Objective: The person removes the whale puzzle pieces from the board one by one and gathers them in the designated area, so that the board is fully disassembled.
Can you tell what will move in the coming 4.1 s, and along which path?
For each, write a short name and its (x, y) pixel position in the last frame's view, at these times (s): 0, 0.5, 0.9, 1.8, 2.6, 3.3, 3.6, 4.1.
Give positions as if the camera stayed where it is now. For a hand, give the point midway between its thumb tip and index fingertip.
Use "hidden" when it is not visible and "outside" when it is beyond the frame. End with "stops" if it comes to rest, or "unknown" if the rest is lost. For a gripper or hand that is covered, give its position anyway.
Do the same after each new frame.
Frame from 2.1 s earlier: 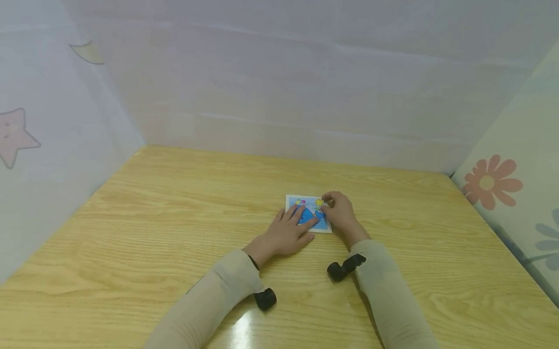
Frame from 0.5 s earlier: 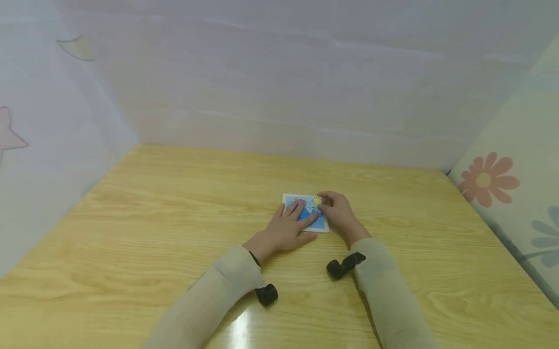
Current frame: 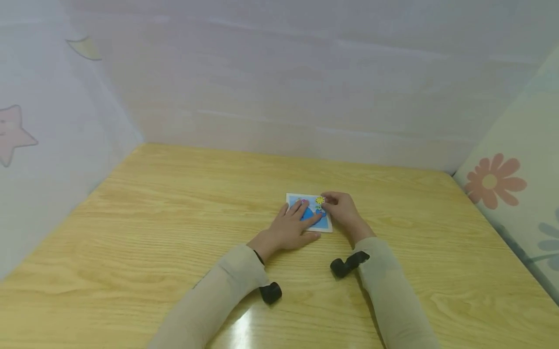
puzzle piece with yellow sun: (320, 202) (320, 200) (322, 198) (363, 194) (391, 199) (400, 206) stops
right hand: (315, 200) (315, 199) (317, 197) (360, 194) (389, 197) (399, 203) stops

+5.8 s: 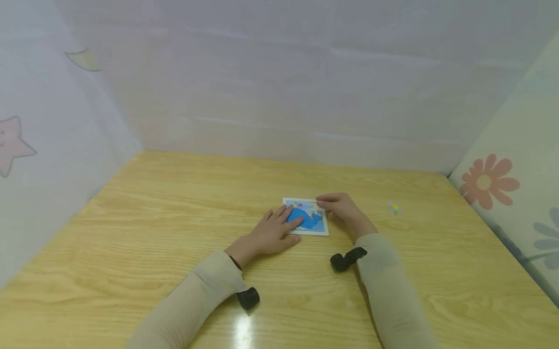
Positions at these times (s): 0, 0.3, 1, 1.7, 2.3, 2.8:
pale blue puzzle piece with pink spot: (303, 205) (303, 205) (303, 204) (303, 204) (303, 203) (316, 196)

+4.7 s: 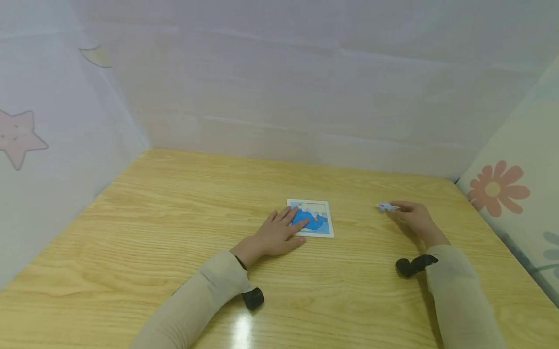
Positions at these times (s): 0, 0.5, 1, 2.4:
right hand: (383, 206) (379, 207) (379, 206) (334, 186)

